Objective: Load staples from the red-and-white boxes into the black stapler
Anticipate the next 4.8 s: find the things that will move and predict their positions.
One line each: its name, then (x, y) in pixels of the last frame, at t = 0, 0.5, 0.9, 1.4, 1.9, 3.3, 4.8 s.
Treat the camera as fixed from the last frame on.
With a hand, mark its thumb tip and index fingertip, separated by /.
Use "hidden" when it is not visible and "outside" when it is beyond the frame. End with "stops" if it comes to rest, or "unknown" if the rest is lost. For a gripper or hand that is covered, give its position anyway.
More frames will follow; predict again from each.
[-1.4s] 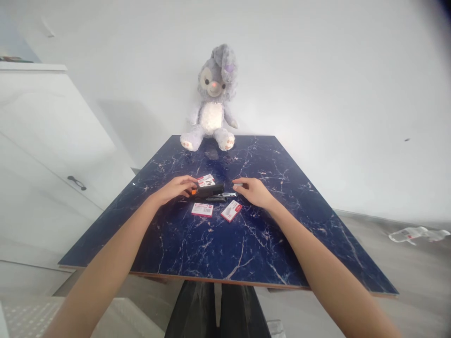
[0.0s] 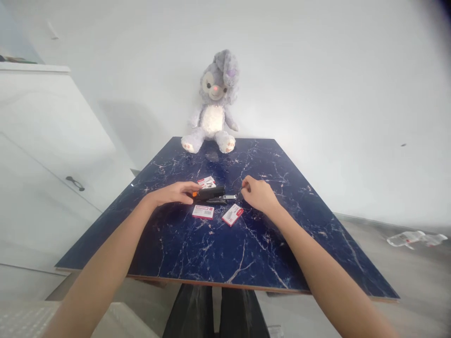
black stapler with orange button: (211, 195) (209, 193) (222, 196) stops
red-and-white staple box: (233, 214) (233, 214) (233, 214) (230, 215) (213, 199) (221, 194) (221, 195)
red-and-white staple box: (203, 212) (203, 212) (203, 212) (203, 212) (203, 212) (217, 203) (221, 204)
left hand: (196, 199)/(203, 188) (199, 204)/(203, 195) (212, 194)/(216, 188) (211, 195)/(216, 187) (212, 197)/(219, 189) (222, 200)/(223, 188) (223, 205)/(220, 182)
right hand: (242, 190)/(239, 188) (224, 197)/(226, 195) (236, 183)/(240, 193) (231, 230)/(235, 214) (219, 210)/(220, 201) (215, 208)/(217, 190) (220, 209)/(222, 200)

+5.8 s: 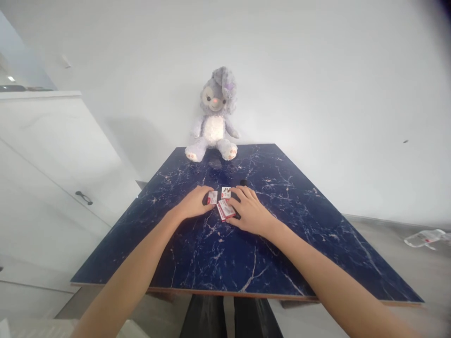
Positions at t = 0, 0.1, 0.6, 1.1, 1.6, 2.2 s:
black stapler with orange button: (243, 184) (242, 186) (238, 198) (236, 198) (234, 200) (272, 180)
red-and-white staple box: (226, 208) (225, 206) (229, 216) (226, 211) (224, 210) (263, 194)
red-and-white staple box: (223, 214) (223, 214) (229, 218) (226, 214) (224, 212) (264, 197)
red-and-white staple box: (212, 197) (207, 192) (228, 207) (227, 203) (226, 201) (270, 188)
small white box with black picture: (225, 192) (225, 192) (225, 192) (225, 192) (226, 189) (264, 180)
left hand: (214, 203)/(216, 190) (212, 201)/(210, 187) (227, 223)/(229, 202) (227, 216)/(228, 198) (227, 217)/(225, 190) (266, 200)/(258, 181)
right hand: (227, 217)/(226, 205) (230, 209)/(231, 196) (237, 193)/(242, 201) (238, 192)/(240, 203) (238, 190)/(238, 198) (269, 177)/(272, 176)

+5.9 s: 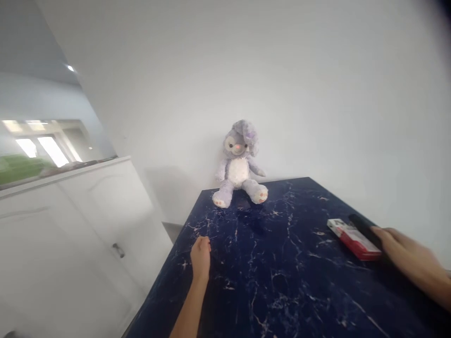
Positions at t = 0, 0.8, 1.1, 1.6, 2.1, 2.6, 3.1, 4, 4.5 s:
black stapler with orange button: (366, 231) (363, 232) (308, 242) (220, 250) (219, 260) (218, 258) (217, 256) (223, 277) (223, 277)
red-and-white staple box: (359, 248) (354, 248) (295, 252) (212, 247) (209, 251) (209, 251) (209, 251) hidden hidden
red-and-white staple box: (359, 253) (358, 257) (299, 263) (212, 256) (211, 259) (209, 263) stops
red-and-white staple box: (357, 238) (349, 238) (292, 240) (213, 236) (210, 236) (208, 241) (206, 232) (224, 238) (224, 235)
small white box with black picture: (337, 225) (336, 228) (290, 232) (213, 228) stops
left hand: (207, 238)/(208, 249) (224, 239)/(224, 250) (225, 241)/(226, 246) (208, 239)/(209, 238) (205, 237)/(206, 232) (201, 243)/(201, 242) (203, 237)/(203, 231) (220, 243)/(219, 232) (220, 242)/(218, 234)
right hand: (377, 233)/(376, 238) (359, 230)/(360, 240) (302, 233)/(304, 237) (224, 234)/(224, 242) (226, 236)/(227, 228) (228, 237)/(228, 230) (229, 237)/(228, 230) (230, 237)/(227, 224) (230, 232)/(228, 228)

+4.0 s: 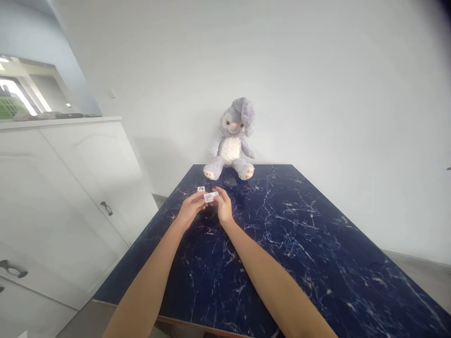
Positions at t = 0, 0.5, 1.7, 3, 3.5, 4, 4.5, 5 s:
red-and-white staple box: (211, 197) (211, 195) (209, 195) (204, 196) (201, 194) (203, 192) (202, 195) (208, 196)
left hand: (207, 199)/(207, 193) (207, 199)/(205, 195) (206, 196)/(206, 191) (198, 192)/(197, 194) (198, 192)/(197, 189) (202, 192)/(197, 186) (199, 194)/(195, 187) (205, 199)/(205, 191)
right hand: (216, 196)/(215, 188) (217, 193)/(215, 190) (219, 191)/(215, 194) (211, 197)/(211, 192) (208, 199)/(209, 195) (207, 200)/(207, 197) (213, 196)/(212, 198) (221, 191)/(219, 194)

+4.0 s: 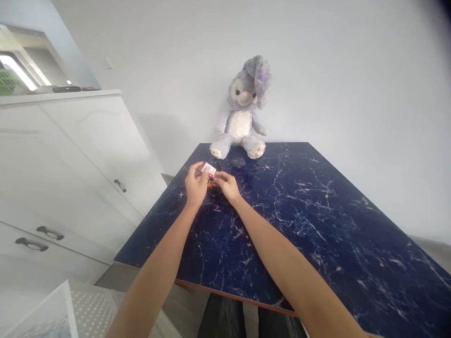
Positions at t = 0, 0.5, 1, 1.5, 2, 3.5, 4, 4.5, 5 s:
red-and-white staple box: (209, 170) (208, 174) (214, 175) (212, 176) (204, 174) (206, 177) (197, 171) (196, 168) (203, 172)
silver strip of staples: hidden hidden hidden (221, 170) (214, 170) (215, 173) (224, 176) (227, 178) (220, 178)
left hand: (208, 170)/(203, 164) (205, 172)/(201, 165) (211, 177)/(211, 169) (209, 177)/(211, 171) (199, 176)/(203, 171) (201, 177)/(204, 173) (196, 174)/(196, 172) (194, 173)/(191, 168) (207, 179)/(200, 165)
right hand: (213, 178)/(213, 176) (219, 174)/(219, 177) (228, 169)/(225, 173) (227, 170)/(224, 169) (216, 175)/(213, 173) (223, 173)/(219, 170) (230, 174)/(226, 171) (231, 174)/(229, 172) (225, 176)/(221, 174)

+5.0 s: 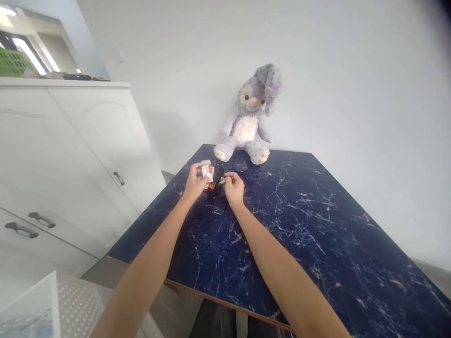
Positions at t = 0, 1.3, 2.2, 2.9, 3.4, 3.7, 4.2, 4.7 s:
red-and-white staple box: (207, 172) (213, 184) (231, 193) (232, 193) (232, 195) (232, 195) (214, 171) (183, 176)
left hand: (211, 179)/(205, 165) (219, 178)/(214, 167) (235, 196)/(239, 186) (233, 190)/(240, 187) (234, 191)/(239, 188) (235, 193)/(239, 191) (209, 172)/(208, 165) (188, 177)/(180, 176)
right hand: (229, 179)/(225, 176) (226, 178)/(225, 170) (249, 177)/(249, 174) (247, 177)/(247, 174) (245, 178)/(243, 174) (244, 177)/(242, 175) (244, 176)/(244, 174) (239, 175)/(239, 173)

